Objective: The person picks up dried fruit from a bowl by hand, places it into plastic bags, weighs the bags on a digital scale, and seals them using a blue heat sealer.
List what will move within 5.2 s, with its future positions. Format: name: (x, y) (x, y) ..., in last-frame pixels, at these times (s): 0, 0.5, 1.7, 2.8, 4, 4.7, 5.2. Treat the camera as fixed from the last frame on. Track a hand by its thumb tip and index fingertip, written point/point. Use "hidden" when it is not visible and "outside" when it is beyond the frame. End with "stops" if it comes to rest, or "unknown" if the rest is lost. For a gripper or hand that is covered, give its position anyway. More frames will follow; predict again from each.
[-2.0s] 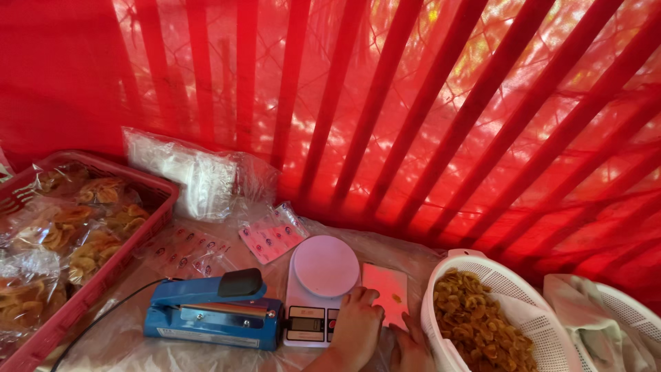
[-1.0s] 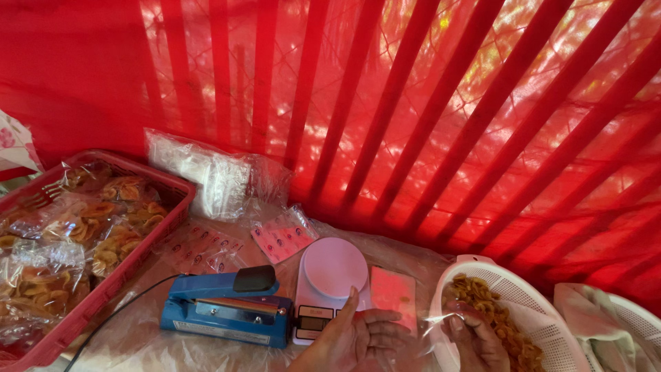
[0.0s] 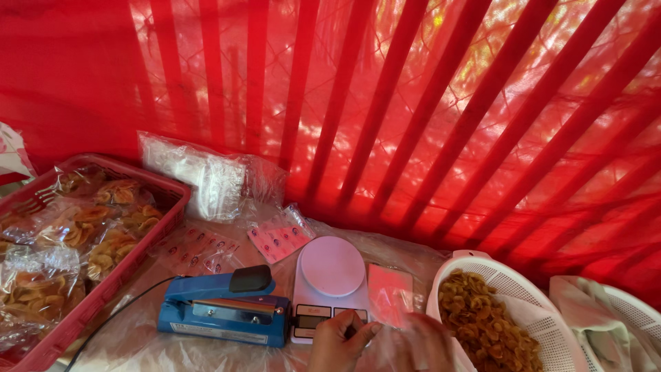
small clear plastic bag: (393, 322) (380, 338) (381, 321) (386, 318) (388, 319) (401, 329) (405, 322)
dried fruit slice: hidden hidden hidden hidden (463, 285) (428, 303) (398, 319)
left hand: (375, 328)/(361, 340) (374, 327)/(358, 335) (364, 326)/(375, 315) (364, 319)/(372, 307) (369, 319)/(376, 305) (382, 324)/(393, 305) (395, 316)/(401, 298)
right hand: (400, 331)/(414, 312) (371, 345)/(383, 326) (450, 310)/(442, 305) (479, 347)/(470, 334) (468, 286)/(462, 281) (403, 333)/(394, 308) (459, 277)/(475, 281)

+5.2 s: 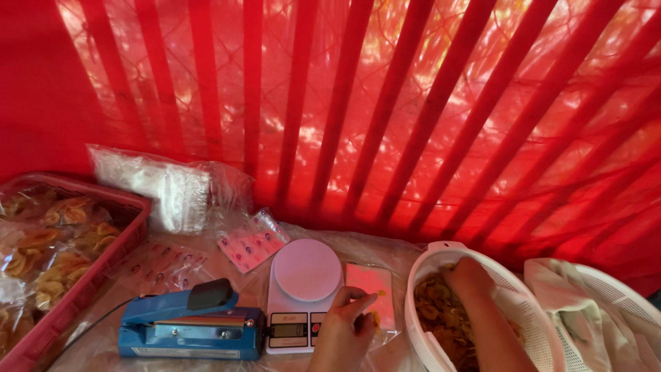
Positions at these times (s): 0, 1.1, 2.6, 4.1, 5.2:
small clear plastic bag: (377, 323) (370, 310) (372, 313) (379, 321) (376, 316)
left hand: (370, 317)/(376, 297) (361, 302)/(368, 280) (361, 306)/(371, 285) (372, 313)/(382, 291) (367, 308)/(375, 286)
right hand: (438, 269)/(455, 272) (464, 294)/(464, 284) (475, 321)/(473, 305) (445, 298)/(446, 298) (440, 289)/(443, 286)

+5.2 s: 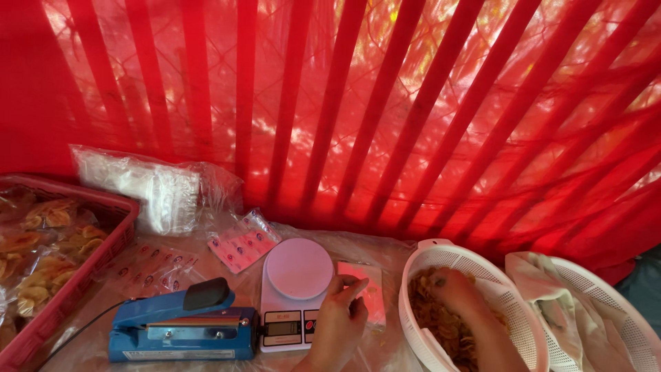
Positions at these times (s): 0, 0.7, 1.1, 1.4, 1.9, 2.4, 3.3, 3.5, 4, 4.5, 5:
small clear plastic bag: (369, 312) (367, 311) (378, 322) (381, 320) (375, 317) (377, 322) (372, 331) (370, 329) (362, 333) (359, 331) (359, 301)
dried fruit slice: hidden hidden (444, 308) (386, 304) (374, 307) (376, 306) (380, 305) (376, 308) (363, 316) hidden hidden
left hand: (360, 304)/(368, 282) (358, 303)/(366, 282) (371, 312)/(380, 289) (372, 310)/(380, 289) (365, 308)/(373, 286) (372, 318)/(385, 296) (361, 315)/(372, 293) (356, 316)/(367, 293) (351, 315)/(365, 295) (348, 314)/(357, 305) (348, 293)/(355, 281)
right hand: (428, 285)/(431, 281) (446, 322)/(440, 314) (448, 302)/(448, 299) (395, 297)/(392, 290) (376, 303)/(371, 297) (387, 307)/(391, 300) (386, 306)/(382, 306) (382, 309)/(380, 309) (368, 318)/(371, 309) (366, 331)/(358, 314) (372, 296)/(371, 292)

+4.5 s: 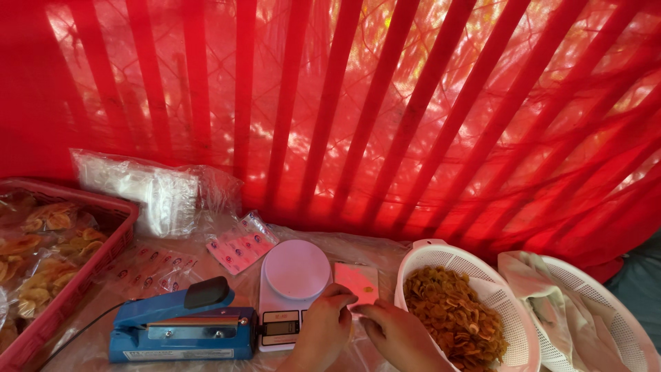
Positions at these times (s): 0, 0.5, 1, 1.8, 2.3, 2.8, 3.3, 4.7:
small clear plastic bag: (356, 327) (356, 298) (338, 280) (353, 289) (373, 304) (359, 292) (369, 300) (368, 302)
left hand: (345, 310)/(354, 301) (345, 290)/(352, 278) (332, 268)/(339, 255) (341, 284)/(346, 267) (361, 300)/(369, 278) (353, 291)/(357, 269) (359, 300)/(364, 278) (358, 302)/(362, 277)
right hand: (363, 326)/(355, 310) (369, 292)/(368, 289) (422, 296)/(423, 273) (448, 291)/(447, 276) (391, 288)/(390, 283) (455, 310)/(458, 302) (462, 300)/(457, 295) (451, 308)/(453, 296)

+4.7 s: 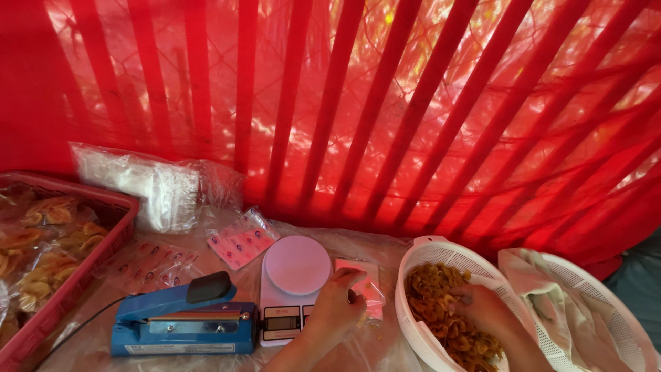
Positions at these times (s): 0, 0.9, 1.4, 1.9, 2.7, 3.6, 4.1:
small clear plastic bag: (369, 299) (373, 301) (371, 295) (365, 282) (360, 282) (374, 287) (364, 277)
dried fruit slice: hidden (428, 292) (369, 284) hidden hidden hidden hidden
dried fruit slice: hidden hidden hidden hidden (468, 306) (377, 278) (360, 276)
left hand: (358, 299)/(362, 274) (363, 300)/(370, 277) (362, 295)/(366, 270) (364, 284)/(361, 259) (353, 288)/(356, 264) (367, 292)/(368, 265) (356, 280)/(359, 254)
right hand: (451, 306)/(453, 294) (435, 289)/(435, 292) (370, 285)/(378, 286) (447, 289)/(451, 282) (474, 293)/(465, 289) (386, 273)/(388, 273) (449, 315)/(441, 302)

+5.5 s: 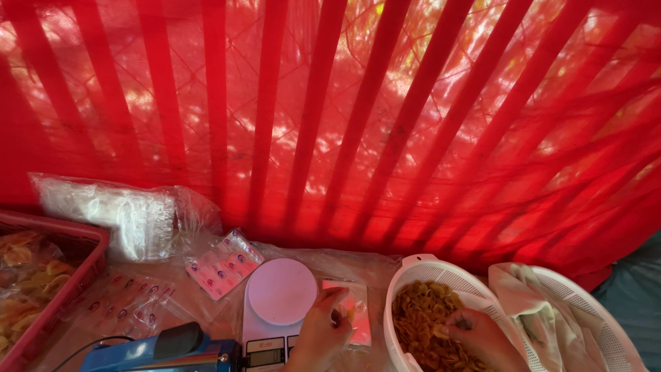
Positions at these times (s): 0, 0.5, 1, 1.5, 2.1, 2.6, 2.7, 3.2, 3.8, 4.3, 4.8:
small clear plastic bag: (351, 314) (367, 321) (355, 311) (373, 323) (361, 317) (361, 319) (360, 319) (358, 318) (362, 319) (363, 322) (363, 325)
dried fruit slice: (441, 331) (372, 312) hidden hidden hidden hidden hidden hidden hidden hidden hidden
dried fruit slice: hidden hidden hidden hidden hidden hidden hidden hidden (415, 298) (431, 299) (407, 303)
left hand: (345, 321)/(347, 292) (358, 327)/(360, 296) (347, 318)/(349, 287) (367, 331)/(367, 298) (356, 321)/(357, 291) (355, 323)/(355, 293) (354, 324)/(355, 293) (353, 322)/(353, 292) (359, 319)/(356, 294) (357, 325)/(357, 296) (356, 329)/(357, 299)
right hand: (439, 327)/(445, 332) (383, 301)/(383, 294) (432, 334)/(430, 326) (382, 307)/(378, 301) (432, 322)/(434, 316) (438, 322)/(444, 325) (441, 319)/(447, 319) (425, 329)/(426, 326) (422, 292)/(419, 297) (439, 294)/(436, 293) (413, 297)/(409, 296)

